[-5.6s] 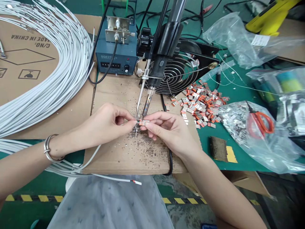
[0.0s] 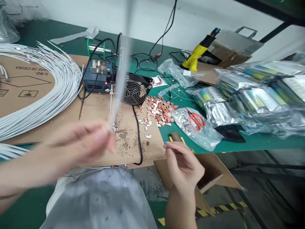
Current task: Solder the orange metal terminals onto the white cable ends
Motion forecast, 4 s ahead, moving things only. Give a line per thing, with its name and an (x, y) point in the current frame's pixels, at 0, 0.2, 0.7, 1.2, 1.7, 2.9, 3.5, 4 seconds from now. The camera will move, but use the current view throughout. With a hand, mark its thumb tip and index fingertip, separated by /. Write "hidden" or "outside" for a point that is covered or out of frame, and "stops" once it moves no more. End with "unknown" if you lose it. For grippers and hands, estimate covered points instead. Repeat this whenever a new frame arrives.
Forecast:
white cable: hidden (125, 156) (107, 169) (105, 168) (105, 168) (105, 167) (104, 173) (105, 167)
right hand: (167, 151)/(165, 146) (134, 160)/(130, 149) (107, 166)/(108, 168) (105, 169)/(106, 170) (105, 167)/(105, 168) (107, 168)/(109, 169) (106, 175)/(107, 179) (112, 164)/(112, 161)

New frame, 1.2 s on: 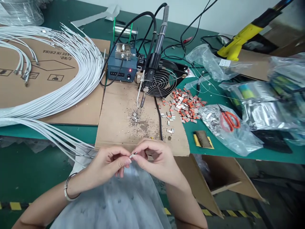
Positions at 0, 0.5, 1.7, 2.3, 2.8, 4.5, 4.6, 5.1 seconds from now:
orange-handled scissors: (228, 118) (228, 118) (228, 118) (228, 118) (228, 118) hidden (165, 171) (159, 175)
left hand: (132, 159)/(131, 165) (131, 158)/(132, 163) (134, 158)/(133, 163) (130, 161)/(128, 173) (135, 158)/(134, 163) (133, 155)/(136, 153) (134, 158)/(139, 154) (130, 162)/(139, 158)
right hand: (132, 156)/(132, 158) (131, 155)/(131, 156) (134, 155)/(135, 157) (133, 162)/(134, 166) (140, 153)/(140, 150) unknown

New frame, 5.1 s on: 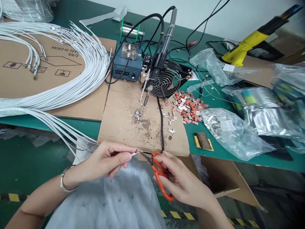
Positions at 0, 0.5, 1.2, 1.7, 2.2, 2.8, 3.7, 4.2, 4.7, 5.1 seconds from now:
white cable: (133, 155) (133, 155) (135, 157) (135, 162) (132, 149) (135, 143) (136, 146) (132, 151) (135, 147) (135, 147)
orange-handled scissors: (159, 170) (157, 170) (159, 170) (249, 173) (198, 170) (161, 168) (157, 166) (186, 165) (227, 163) (159, 172)
left hand: (133, 155)/(141, 153) (132, 155)/(140, 153) (133, 157)/(142, 155) (135, 158)/(141, 161) (133, 149)/(137, 150) (135, 147)/(141, 142) (136, 150)/(142, 144) (131, 155)/(136, 155) (135, 149)/(138, 147) (136, 150)/(140, 147)
right hand: (156, 173)/(154, 170) (157, 173)/(152, 165) (159, 173)/(155, 169) (183, 164)/(171, 159) unknown

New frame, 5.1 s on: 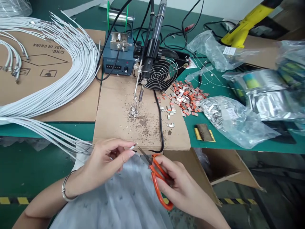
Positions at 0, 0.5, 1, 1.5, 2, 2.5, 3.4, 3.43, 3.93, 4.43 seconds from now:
white cable: (132, 148) (133, 151) (125, 155) (131, 154) (134, 156) (134, 156) stops
left hand: (132, 152)/(137, 148) (129, 153)/(136, 151) (124, 155)/(131, 157) (127, 151)/(135, 156) (130, 154)/(139, 158) (131, 154)/(140, 158) (132, 155)/(142, 159) stops
right hand: (154, 175)/(151, 172) (154, 173)/(149, 165) unknown

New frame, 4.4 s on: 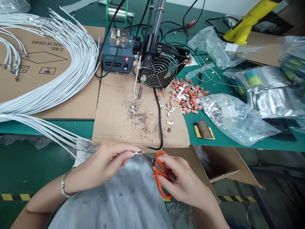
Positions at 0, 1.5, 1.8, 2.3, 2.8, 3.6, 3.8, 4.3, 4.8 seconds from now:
white cable: (135, 153) (128, 146) (128, 144) (135, 145) (126, 148) (123, 147) (112, 137) (104, 142) (105, 138)
orange-handled scissors: (160, 170) (249, 126) (244, 111) (229, 112) stops
left hand: (132, 152)/(141, 154) (123, 146)/(132, 144) (126, 147)/(128, 146) (137, 148)/(133, 150) (129, 148)/(127, 151) (126, 147)/(121, 149) (114, 138)/(113, 141) (125, 122)/(125, 123) (131, 114)/(129, 117)
right hand: (155, 171)/(154, 167) (241, 124)/(240, 124) (237, 106)/(244, 106) (139, 148)/(137, 142) (157, 127)/(160, 139) (137, 141)/(138, 140) (180, 102)/(175, 101) (167, 106)/(168, 107) (166, 108)/(170, 106)

